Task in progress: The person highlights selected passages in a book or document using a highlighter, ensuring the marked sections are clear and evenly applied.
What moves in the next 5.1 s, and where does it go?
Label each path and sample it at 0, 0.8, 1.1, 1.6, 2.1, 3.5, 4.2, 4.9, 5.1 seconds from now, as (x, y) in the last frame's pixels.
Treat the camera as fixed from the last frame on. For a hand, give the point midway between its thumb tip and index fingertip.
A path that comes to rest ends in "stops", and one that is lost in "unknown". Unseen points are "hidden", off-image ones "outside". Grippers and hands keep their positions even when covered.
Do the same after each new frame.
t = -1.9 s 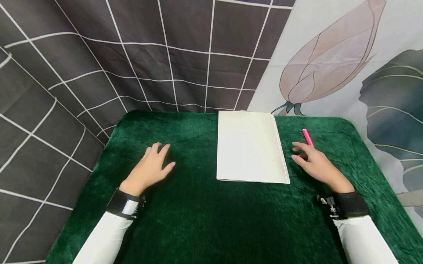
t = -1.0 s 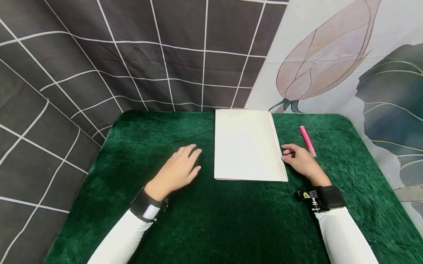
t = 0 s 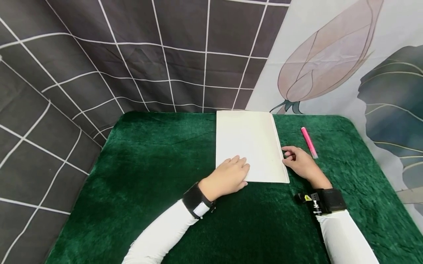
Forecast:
cream clip folder with papers: (249, 146) (249, 146) (249, 146) (249, 145) (249, 144) (247, 140) (244, 143) (239, 143) (237, 143)
left hand: (251, 176) (258, 175) (259, 175) (259, 175) (259, 172) (237, 152) (223, 144) (204, 134) (196, 129)

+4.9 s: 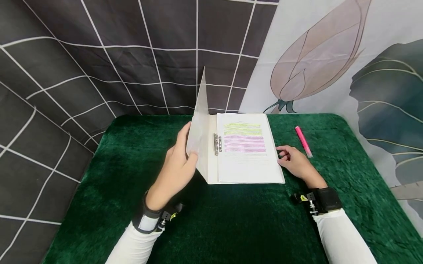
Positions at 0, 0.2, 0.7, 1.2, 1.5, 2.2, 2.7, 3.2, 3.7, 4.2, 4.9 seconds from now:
cream clip folder with papers: (233, 145) (230, 145) (221, 144) (212, 145) (211, 146) stops
left hand: (195, 137) (187, 133) (165, 133) (149, 141) (147, 146) (147, 154) (150, 157) (154, 161) stops

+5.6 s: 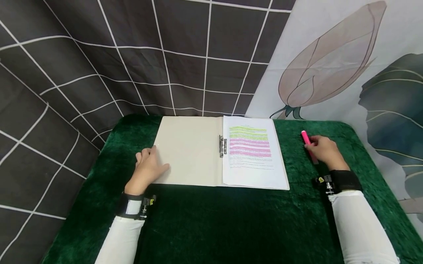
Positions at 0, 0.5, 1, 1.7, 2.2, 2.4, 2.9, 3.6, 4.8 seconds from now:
pink highlighter: (308, 144) (307, 139) (304, 131) (285, 131) (271, 136) (266, 137) (264, 139) (264, 142) (268, 146)
translucent highlighter cap: hidden (310, 155) (297, 150) (268, 141) (247, 145) (243, 145) (241, 146) hidden hidden
left hand: (162, 155) (171, 144) (190, 134) (231, 134) (250, 142) (252, 145) (251, 146) (253, 150) (254, 157)
right hand: (312, 142) (310, 134) (307, 127) (286, 129) (270, 135) (264, 137) (258, 140) (254, 145) (258, 150)

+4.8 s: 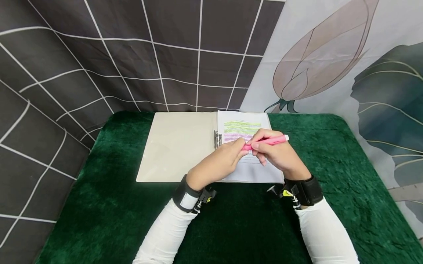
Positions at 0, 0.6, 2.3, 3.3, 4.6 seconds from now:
pink highlighter: (266, 142) (265, 144) (304, 131) (300, 128) (302, 128)
translucent highlighter cap: hidden hidden (220, 137) (194, 129) (148, 126)
left hand: (250, 153) (249, 156) (225, 138) (199, 125) (149, 124)
right hand: (254, 146) (254, 149) (293, 130) (291, 126) (293, 126)

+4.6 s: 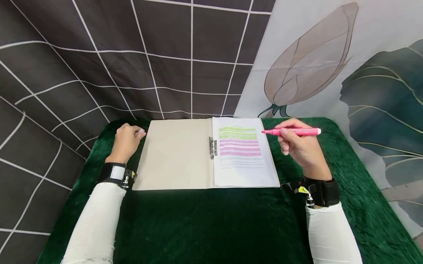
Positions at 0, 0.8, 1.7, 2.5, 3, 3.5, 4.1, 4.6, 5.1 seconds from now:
pink highlighter: (291, 132) (293, 131) (295, 131) (291, 131) (287, 131) (285, 132) (280, 132) (271, 136) (258, 139)
translucent highlighter cap: (143, 133) (136, 140) hidden (133, 142) stops
left hand: (144, 131) (135, 140) (134, 139) (173, 129) (196, 145) (218, 170) (227, 179) stops
right hand: (283, 129) (285, 127) (286, 128) (282, 127) (278, 128) (276, 128) (270, 129) (261, 134) (249, 137)

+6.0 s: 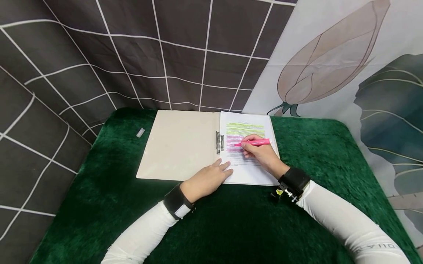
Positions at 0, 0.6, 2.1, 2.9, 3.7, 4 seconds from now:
pink highlighter: (252, 143) (246, 149) (245, 150) (246, 150) (248, 150) (249, 150)
right hand: (245, 143) (240, 150) (239, 152) (240, 152) stops

